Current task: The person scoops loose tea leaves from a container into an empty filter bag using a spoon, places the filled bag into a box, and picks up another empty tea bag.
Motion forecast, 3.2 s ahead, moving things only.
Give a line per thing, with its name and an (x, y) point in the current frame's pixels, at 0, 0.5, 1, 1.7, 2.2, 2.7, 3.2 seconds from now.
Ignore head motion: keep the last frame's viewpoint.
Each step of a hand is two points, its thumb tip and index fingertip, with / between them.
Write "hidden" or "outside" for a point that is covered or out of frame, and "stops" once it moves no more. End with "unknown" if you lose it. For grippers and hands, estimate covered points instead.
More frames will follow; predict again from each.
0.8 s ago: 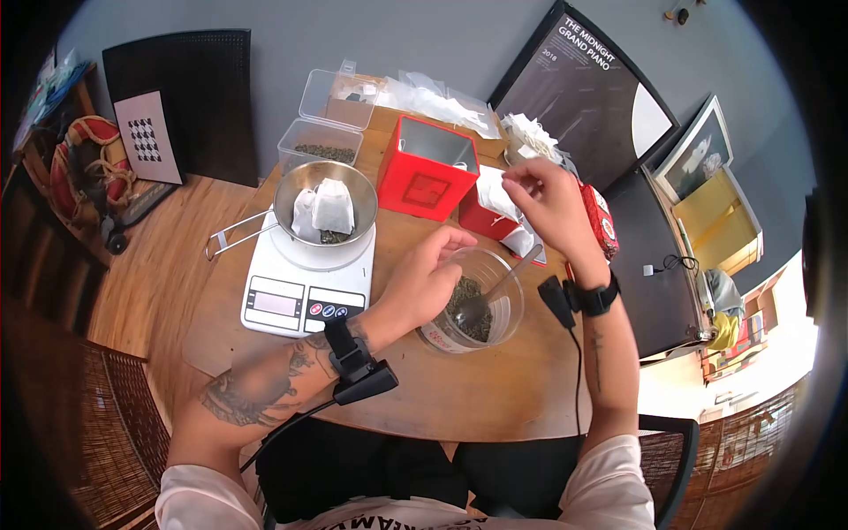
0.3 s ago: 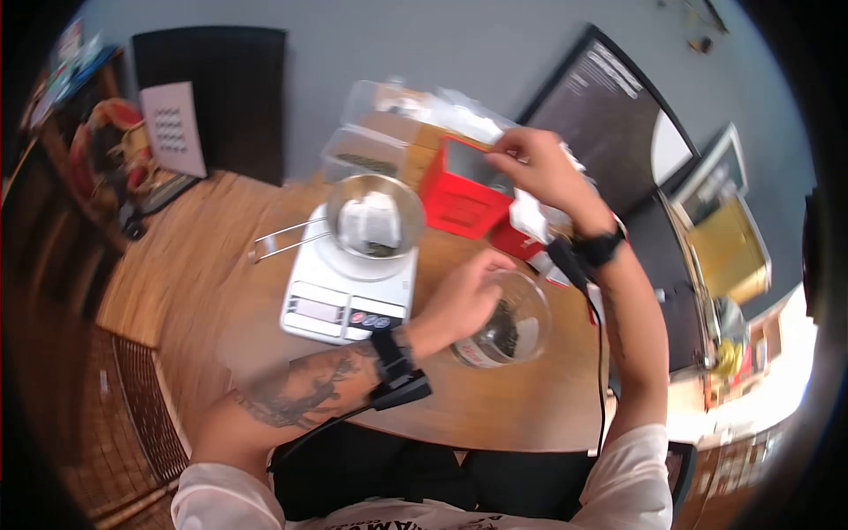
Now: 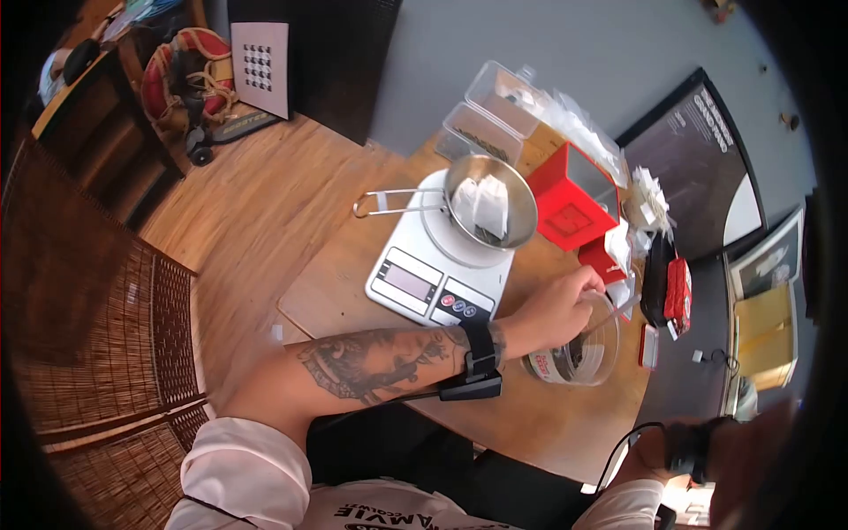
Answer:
empty white drawstring filter bag: hidden hidden hidden hidden (618, 231) (618, 235) (640, 244)
right hand: (756, 417)/(765, 394) (714, 418)/(715, 393) (618, 191)/(617, 187) (614, 186)/(614, 184) (616, 249)/(632, 250) (622, 262)/(628, 261) (654, 247)/(653, 254)

